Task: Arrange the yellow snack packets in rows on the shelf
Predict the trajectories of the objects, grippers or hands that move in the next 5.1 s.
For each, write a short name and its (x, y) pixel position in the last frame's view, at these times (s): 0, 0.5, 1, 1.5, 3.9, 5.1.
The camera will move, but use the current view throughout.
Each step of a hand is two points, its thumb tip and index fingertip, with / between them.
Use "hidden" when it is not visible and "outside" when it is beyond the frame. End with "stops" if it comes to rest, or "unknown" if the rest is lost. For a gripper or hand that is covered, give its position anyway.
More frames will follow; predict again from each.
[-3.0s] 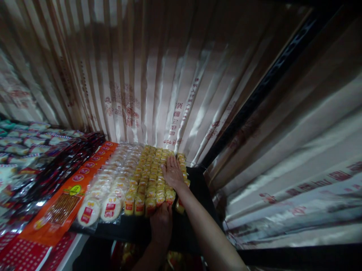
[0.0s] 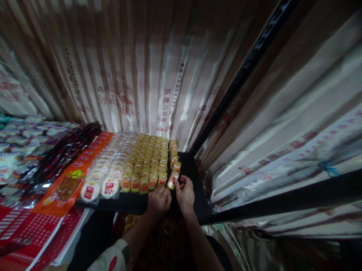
yellow snack packet: (173, 181) (175, 179) (178, 173) (175, 171) (172, 170) (170, 170)
left hand: (167, 192)/(168, 195) (169, 194)/(171, 196) (176, 193)/(179, 182) (175, 191)/(178, 178) stops
right hand: (177, 179)/(180, 177) (177, 180)/(180, 176) (179, 176)/(181, 172) (177, 174)/(179, 170) (181, 145)/(174, 144) (172, 165)/(177, 156)

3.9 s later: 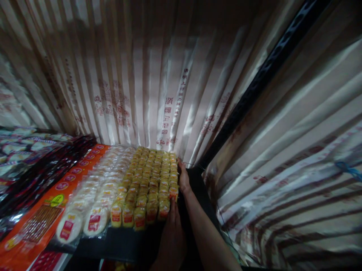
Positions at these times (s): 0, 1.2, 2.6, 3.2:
right hand: (184, 162)/(176, 159) (174, 188)/(180, 175) (172, 162)/(169, 157) (184, 161)/(178, 157)

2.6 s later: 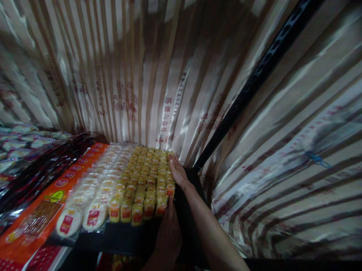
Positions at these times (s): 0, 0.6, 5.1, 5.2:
left hand: (169, 223)/(174, 201) (169, 222)/(174, 203) outside outside
right hand: (170, 160)/(167, 156) (181, 160)/(176, 155) outside outside

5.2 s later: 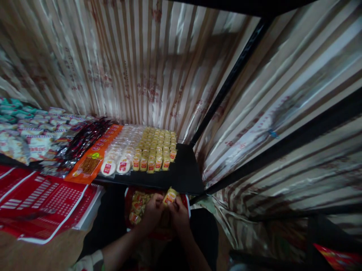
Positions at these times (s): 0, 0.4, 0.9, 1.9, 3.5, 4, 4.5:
yellow snack packet: (170, 198) (179, 173) (176, 162) (172, 161) stops
left hand: (163, 203)/(165, 202) (173, 189)/(175, 177) (176, 175)/(176, 168) (169, 171)/(171, 168) (146, 218)/(147, 215) unknown
right hand: (169, 201)/(168, 198) (180, 175)/(182, 169) (177, 164)/(178, 160) (174, 163)/(176, 159) unknown

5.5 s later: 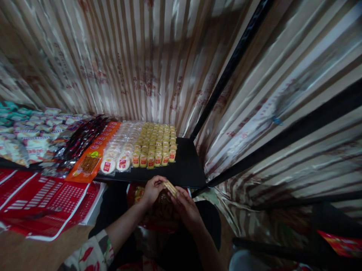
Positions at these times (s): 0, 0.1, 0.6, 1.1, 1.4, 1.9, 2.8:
yellow snack packet: (170, 188) (171, 187) (175, 182) (178, 163) (174, 160) stops
left hand: (165, 185)/(166, 183) (165, 183)/(165, 182) (170, 179)/(171, 177) (169, 173)/(173, 166) stops
right hand: (179, 194)/(176, 189) (179, 193)/(176, 188) (175, 187)/(177, 180) (177, 166)/(179, 163) (174, 163)/(176, 160) (174, 161)/(175, 158) (173, 160)/(175, 156)

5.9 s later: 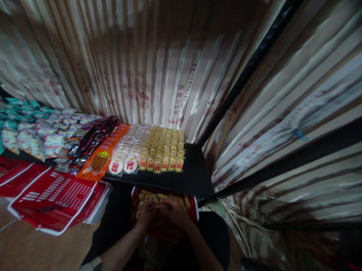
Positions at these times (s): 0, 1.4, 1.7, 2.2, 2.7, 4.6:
left hand: (155, 210)/(156, 203) (177, 183)/(178, 174) (176, 182)/(179, 172) (176, 181)/(179, 171) (176, 182)/(178, 171) (151, 197)/(152, 200)
right hand: (164, 209)/(159, 205) (184, 173)/(185, 167) (183, 171)/(184, 165) stops

